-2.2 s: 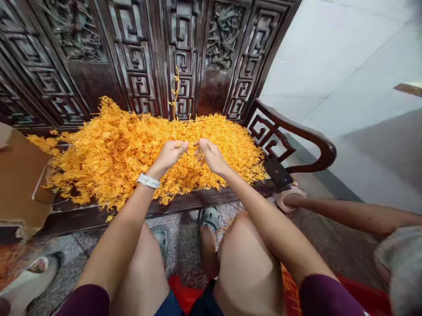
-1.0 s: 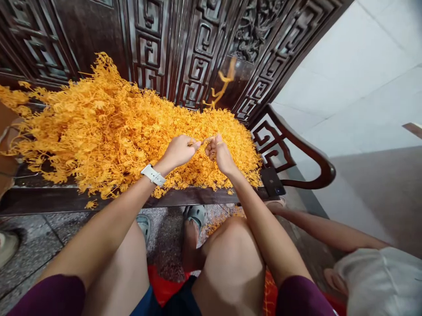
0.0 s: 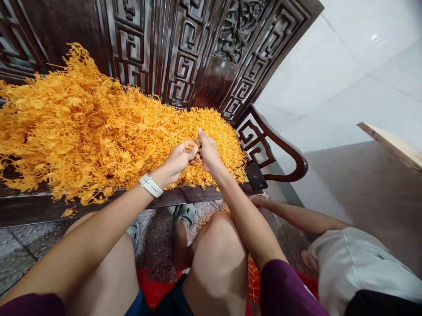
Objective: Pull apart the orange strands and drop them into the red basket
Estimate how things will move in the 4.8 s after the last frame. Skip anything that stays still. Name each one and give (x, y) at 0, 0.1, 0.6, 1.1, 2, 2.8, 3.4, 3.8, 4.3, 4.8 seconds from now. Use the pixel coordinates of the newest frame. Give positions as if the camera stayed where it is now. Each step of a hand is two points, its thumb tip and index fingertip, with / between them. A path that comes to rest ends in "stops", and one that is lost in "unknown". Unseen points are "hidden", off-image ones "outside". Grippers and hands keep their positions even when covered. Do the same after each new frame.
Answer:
orange branched plastic strand: (194, 149) (194, 149) (194, 150) (195, 154) (187, 138) (148, 121) (180, 134) (177, 139) (176, 139) (173, 148)
left hand: (205, 148)/(196, 150) (200, 146)/(195, 148) (200, 151)/(194, 151) (197, 163)/(195, 159) (185, 137)/(180, 134) (155, 115)/(146, 112) (177, 120)/(179, 111) (174, 117)/(176, 117) (177, 127)/(178, 126) (177, 143)/(179, 139)
right hand: (199, 125)/(201, 145) (197, 126)/(201, 146) (197, 125)/(195, 144) (198, 134)/(205, 150) (205, 138)/(200, 138) (172, 231)/(176, 236) (184, 141)/(190, 138) (198, 130)/(188, 138) (195, 121)/(186, 134) (182, 149)/(177, 160)

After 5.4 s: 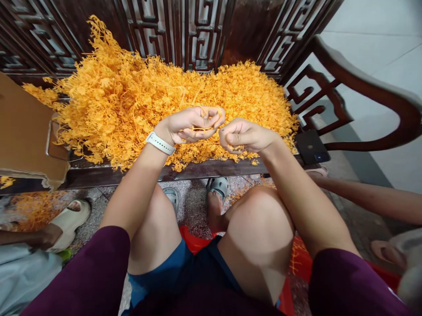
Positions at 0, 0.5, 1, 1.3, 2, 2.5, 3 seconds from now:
orange branched plastic strand: (204, 126) (172, 95) (197, 103) (197, 118) (168, 91) (152, 94) (210, 100)
left hand: (216, 120)/(217, 117) (166, 79)/(175, 73) (208, 86)/(209, 88) (208, 81)/(216, 94) (164, 80)/(173, 81) (137, 71)/(150, 67) (214, 85)/(224, 91)
right hand: (227, 137)/(229, 148) (238, 99)/(243, 94) (208, 92)/(194, 105) (217, 85)/(206, 104) (173, 106)/(190, 128) (182, 134)/(193, 143) (211, 102)/(217, 115)

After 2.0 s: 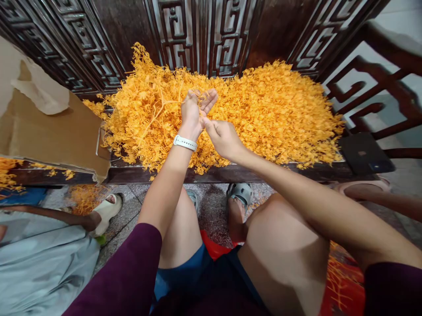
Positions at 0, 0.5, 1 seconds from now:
orange branched plastic strand: (194, 101) (180, 104) (236, 107)
left hand: (191, 91)/(199, 92) (169, 85)/(179, 81) (240, 93)/(251, 98)
right hand: (201, 115)/(216, 135) (207, 140)/(216, 149) (238, 109)/(244, 122)

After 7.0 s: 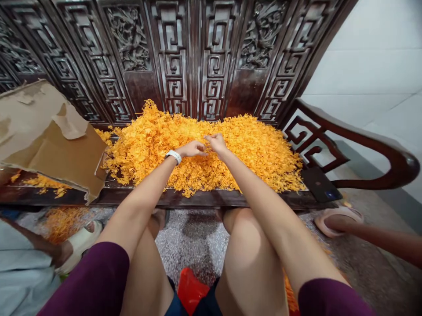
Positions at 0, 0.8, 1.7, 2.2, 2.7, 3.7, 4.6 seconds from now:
orange plastic sprig with flower tufts: (204, 147) (188, 123) (199, 107) (186, 110) (196, 109) (189, 115) (179, 105)
left hand: (208, 156)/(201, 154) (182, 119)/(184, 121) (205, 111)/(205, 117) (191, 107)/(193, 111) (204, 108)/(205, 114) (198, 115)/(200, 120) (190, 109)/(191, 114)
right hand: (204, 135)/(206, 139) (206, 135)/(213, 145) (209, 135)/(215, 140) (190, 148)/(195, 150) (192, 132)/(198, 137) (197, 130)/(199, 138) (153, 201)/(143, 210)

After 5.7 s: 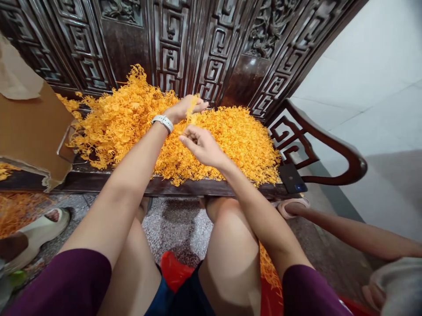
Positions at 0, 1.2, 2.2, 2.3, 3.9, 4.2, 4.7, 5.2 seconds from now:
orange plastic sprig with flower tufts: (193, 110) (197, 108) (200, 118) (200, 119) (213, 92) (177, 85) (199, 106) (199, 109)
left hand: (210, 100)/(201, 111) (203, 96)/(195, 106) (213, 114)/(198, 123) (213, 116)/(200, 122) (214, 88)/(203, 97) (186, 80)/(175, 89) (203, 111)/(198, 112) (202, 112)/(198, 111)
right hand: (179, 135)/(187, 142) (200, 115)/(202, 120) (207, 112)/(209, 120) (205, 113)/(207, 122) (196, 113)/(197, 128) (156, 142)/(160, 152) (205, 108)/(210, 112) (200, 111)/(204, 121)

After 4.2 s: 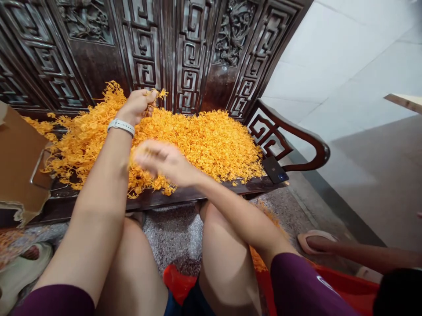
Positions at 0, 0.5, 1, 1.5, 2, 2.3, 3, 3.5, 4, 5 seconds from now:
orange plastic sprig with flower tufts: (154, 97) (178, 114) (178, 117) (149, 111) (159, 111) (177, 107) (184, 112) (155, 77) (196, 110) (189, 73)
left hand: (162, 91)/(153, 100) (182, 118)/(178, 120) (181, 120)/(178, 119) (160, 111)/(160, 112) (168, 99)/(168, 103) (182, 97)/(189, 101) (191, 110)/(195, 107) (160, 53)/(160, 50) (213, 100)/(214, 102) (190, 50)/(195, 42)
right hand: (135, 156)/(142, 164) (183, 116)/(189, 119) (178, 119)/(183, 128) (106, 247)/(97, 248) (183, 120)/(178, 124) (180, 120)/(182, 124) (174, 120)/(181, 134) (188, 109)/(175, 127) (182, 119)/(185, 128) (188, 125)/(193, 118)

